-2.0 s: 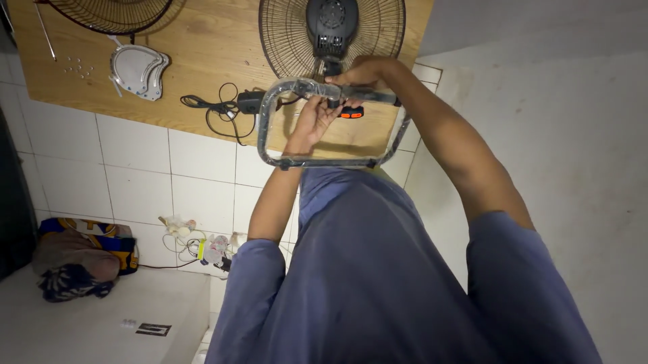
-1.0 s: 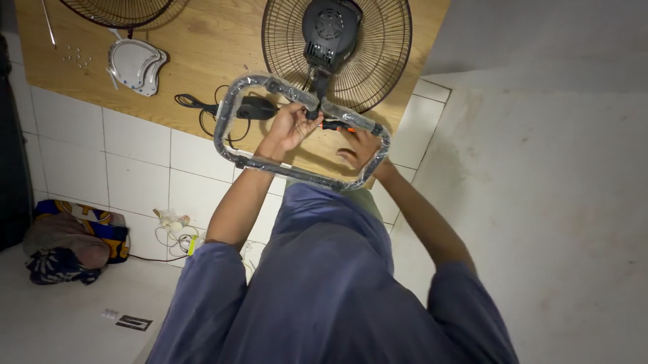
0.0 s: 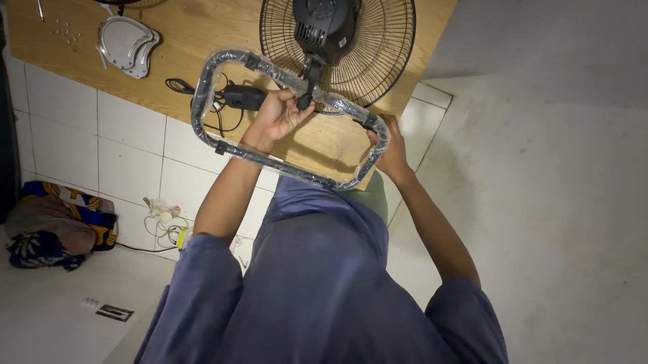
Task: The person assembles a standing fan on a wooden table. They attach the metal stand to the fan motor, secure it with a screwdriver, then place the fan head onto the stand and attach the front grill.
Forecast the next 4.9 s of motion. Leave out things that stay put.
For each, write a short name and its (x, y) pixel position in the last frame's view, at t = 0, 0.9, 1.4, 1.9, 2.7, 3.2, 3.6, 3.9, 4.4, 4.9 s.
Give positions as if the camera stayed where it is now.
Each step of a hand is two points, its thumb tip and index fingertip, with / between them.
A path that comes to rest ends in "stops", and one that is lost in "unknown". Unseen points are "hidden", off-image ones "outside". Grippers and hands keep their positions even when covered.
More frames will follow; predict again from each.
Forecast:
plastic-wrapped metal fan stand: (291, 121) (296, 122) (297, 120) (302, 121) (306, 124) stops
orange and black screwdriver: (362, 122) (369, 116) (369, 115) (374, 115) (380, 111) (375, 110) (374, 112) (371, 114) stops
left hand: (293, 90)/(309, 94) (299, 91)/(312, 92) (301, 88)/(313, 89) (302, 90)/(314, 90) (306, 91)/(317, 90) (304, 92)/(315, 92) stops
right hand: (368, 129)/(376, 116) (370, 125)/(375, 112) (372, 122)/(375, 109) (373, 120)/(376, 110) (376, 123)/(379, 107) (376, 118)/(380, 107) (375, 118)/(377, 108) (370, 121)/(373, 107) stops

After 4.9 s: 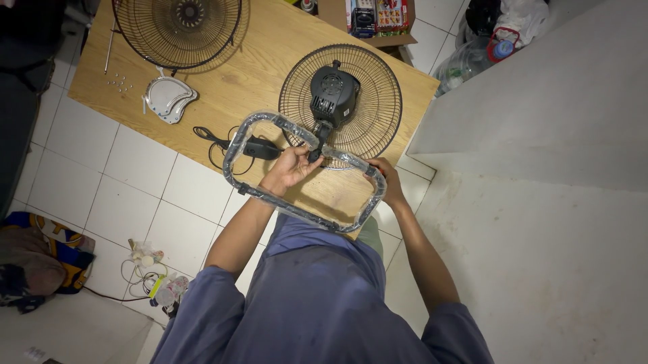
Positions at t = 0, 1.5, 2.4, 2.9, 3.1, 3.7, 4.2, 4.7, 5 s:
black fan motor with rear grill: (334, 96) (332, 98) (336, 95) (337, 97) (336, 98) (342, 99) stops
right hand: (363, 174)/(365, 163) (371, 169)/(364, 167) (364, 180)/(368, 169) (358, 176)/(361, 172) (356, 175)/(358, 170) (356, 177)/(362, 174) stops

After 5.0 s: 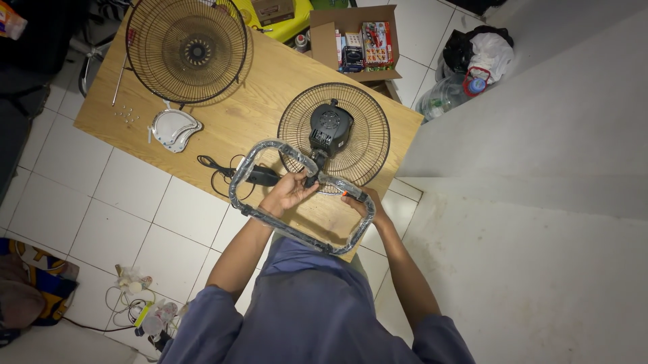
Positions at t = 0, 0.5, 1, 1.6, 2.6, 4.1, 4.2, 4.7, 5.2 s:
plastic-wrapped metal fan stand: (302, 198) (303, 199) (302, 198) (302, 197) (302, 196) (299, 197) (298, 196) (294, 191) (287, 181)
orange and black screwdriver: (347, 194) (348, 195) (347, 195) (347, 194) (345, 194) (349, 208) (351, 210) (352, 214) (343, 205)
right hand: (343, 199)/(349, 200) (344, 200)/(349, 197) (343, 201)/(347, 197) (343, 201)/(346, 196) (341, 199)/(341, 192) (348, 216)/(353, 206) (349, 218)/(355, 209) (350, 221)/(355, 213) (343, 215)/(350, 204)

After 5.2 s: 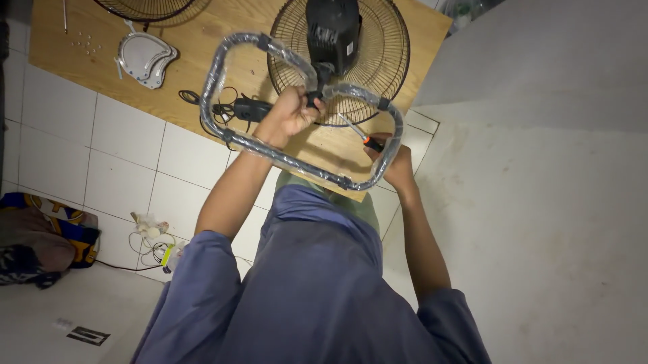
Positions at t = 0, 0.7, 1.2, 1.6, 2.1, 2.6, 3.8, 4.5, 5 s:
plastic-wrapped metal fan stand: (300, 114) (292, 104) (287, 93) (286, 91) (287, 95) (287, 93) (290, 94) (291, 95) (298, 97)
orange and black screwdriver: (366, 139) (353, 128) (352, 124) (352, 121) (360, 113) (362, 113) stops
left hand: (311, 89)/(326, 90) (305, 88)/(320, 90) (301, 78)/(327, 80) (300, 76)/(326, 79) (301, 80)/(328, 83) (300, 75)/(327, 79) (303, 76)/(329, 78) (301, 77)/(327, 80) (306, 78)/(333, 84)
right hand: (366, 150)/(374, 137) (351, 137)/(359, 124) (350, 132)/(357, 118) (351, 132)/(358, 117) (362, 120)/(363, 110) (363, 121)/(366, 110) (361, 121)/(369, 108) (361, 124)/(368, 111) (367, 117)/(370, 106)

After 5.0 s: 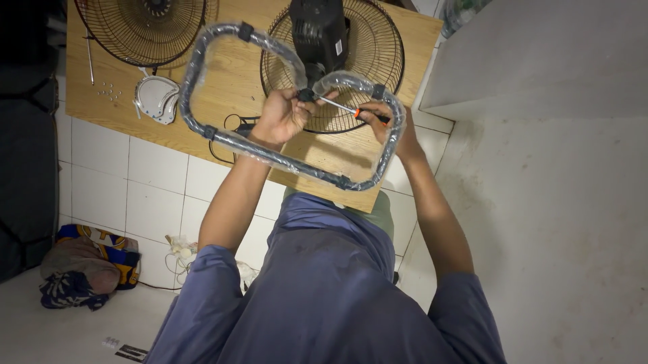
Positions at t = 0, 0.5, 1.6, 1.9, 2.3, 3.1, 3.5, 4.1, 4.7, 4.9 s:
plastic-wrapped metal fan stand: (292, 108) (299, 121) (303, 142) (302, 143) (305, 146) (306, 144) (307, 146) (303, 141) stops
black fan motor with rear grill: (322, 35) (327, 42) (327, 49) (329, 52) (331, 53) (333, 55) (333, 59) (329, 53) stops
orange and black screwdriver: (358, 112) (362, 116) (375, 119) (367, 123) (365, 125) (369, 132) (371, 127) (367, 132) stops
left hand: (298, 89)/(324, 90) (303, 96)/(325, 97) (305, 108)/(319, 110) (308, 109)/(324, 109) (308, 111)/(325, 110) (310, 109)/(320, 118) (311, 112)/(322, 123) (312, 106)/(325, 115) stops
right hand: (359, 115)/(361, 104) (365, 128)/(369, 114) (371, 123)/(370, 114) (372, 127)/(370, 121) (374, 131)/(378, 122) (374, 134)/(377, 127) (380, 124)/(378, 126) (383, 131)/(380, 132) (376, 132)/(372, 129) (383, 130)/(381, 126)

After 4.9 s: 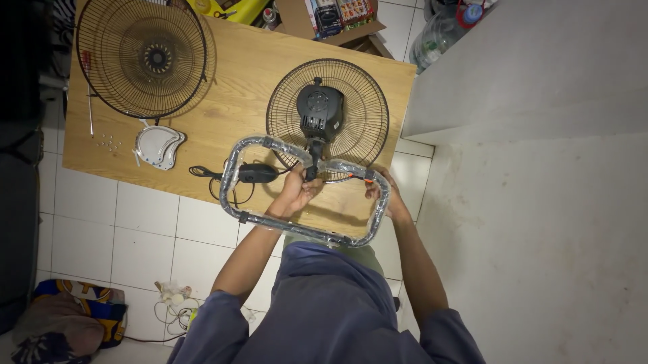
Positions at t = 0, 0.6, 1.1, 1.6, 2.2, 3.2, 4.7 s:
plastic-wrapped metal fan stand: (304, 192) (302, 190) (305, 190) (305, 189) (303, 189) (309, 187) (315, 184)
orange and black screwdriver: (357, 177) (353, 175) (360, 169) (360, 170) (373, 163) (358, 172) (366, 165)

